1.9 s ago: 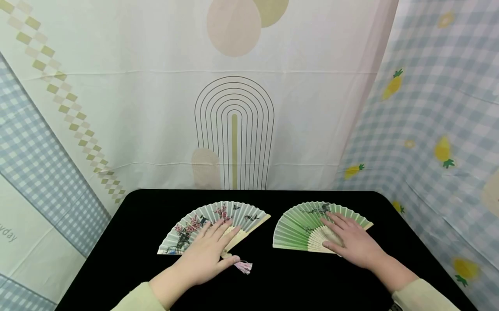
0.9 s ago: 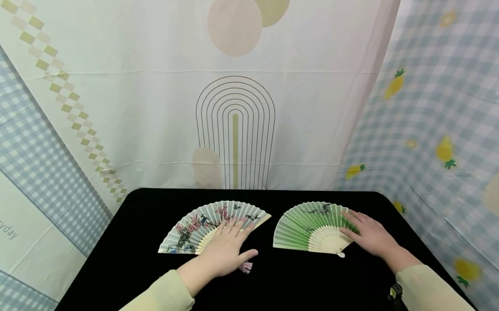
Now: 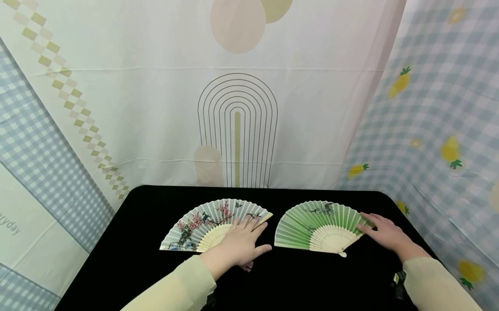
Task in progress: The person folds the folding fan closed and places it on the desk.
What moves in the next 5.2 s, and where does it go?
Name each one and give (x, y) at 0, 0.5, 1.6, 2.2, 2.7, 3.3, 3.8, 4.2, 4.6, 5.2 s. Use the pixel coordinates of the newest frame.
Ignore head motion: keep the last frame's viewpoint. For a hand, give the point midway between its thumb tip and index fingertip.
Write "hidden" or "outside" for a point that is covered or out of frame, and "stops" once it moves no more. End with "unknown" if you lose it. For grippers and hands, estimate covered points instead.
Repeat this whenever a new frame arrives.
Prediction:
left hand: (270, 234) (273, 237) (281, 232) unknown

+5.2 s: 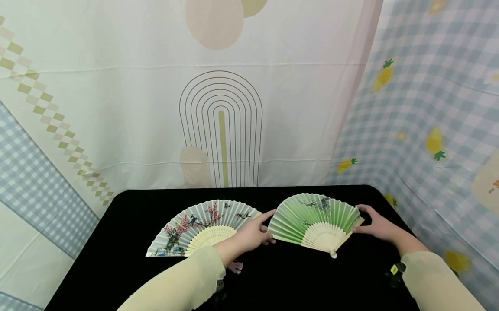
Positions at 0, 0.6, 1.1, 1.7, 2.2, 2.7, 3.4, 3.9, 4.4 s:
green folding fan: (317, 222) (317, 223) (316, 222) (316, 213) (316, 211) (315, 209) (312, 204) stops
left hand: (276, 221) (274, 224) (271, 223) (270, 218) (268, 218) (265, 216) (260, 212) stops
right hand: (356, 217) (356, 216) (357, 211) (361, 204) (363, 201) (364, 195) (366, 192) stops

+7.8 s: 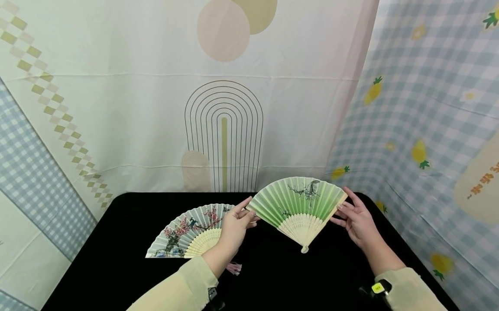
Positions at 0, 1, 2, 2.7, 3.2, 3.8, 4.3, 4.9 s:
green folding fan: (299, 211) (298, 212) (294, 215) (294, 218) (293, 218) (291, 220) stops
right hand: (343, 195) (342, 196) (334, 195) (332, 197) (330, 198) (325, 199) stops

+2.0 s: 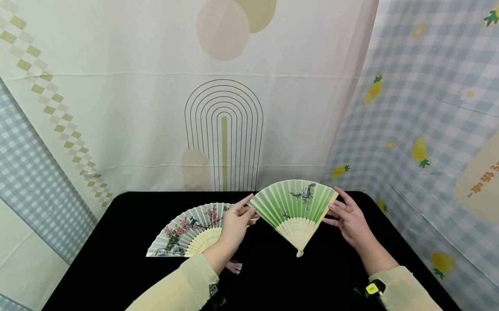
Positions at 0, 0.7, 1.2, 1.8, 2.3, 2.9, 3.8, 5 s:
green folding fan: (295, 214) (294, 217) (294, 217) (291, 219) (290, 220) (290, 222) (288, 224) (284, 225)
right hand: (334, 194) (332, 196) (330, 197) (325, 197) (324, 198) (321, 199) (318, 201) (309, 198)

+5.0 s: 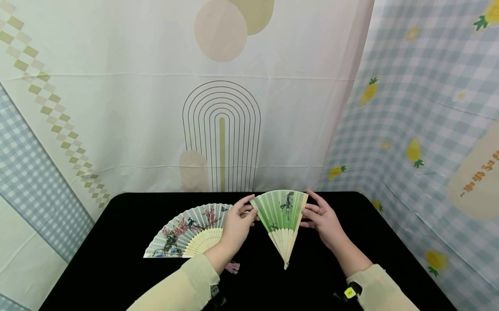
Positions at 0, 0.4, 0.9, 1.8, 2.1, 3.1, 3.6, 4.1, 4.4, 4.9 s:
right hand: (306, 198) (304, 201) (299, 207) (296, 212) (294, 213) (291, 215) (289, 215) stops

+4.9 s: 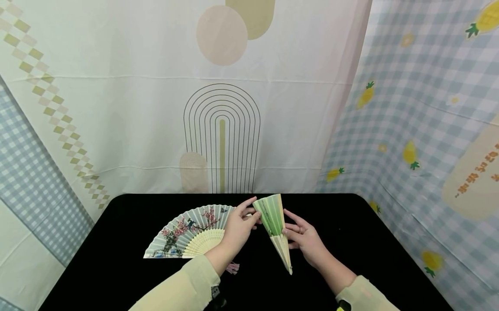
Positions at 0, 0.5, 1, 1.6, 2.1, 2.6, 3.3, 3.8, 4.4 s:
left hand: (261, 204) (260, 204) (263, 206) (263, 206) (265, 206) (265, 206) (266, 207) (270, 212) (271, 213)

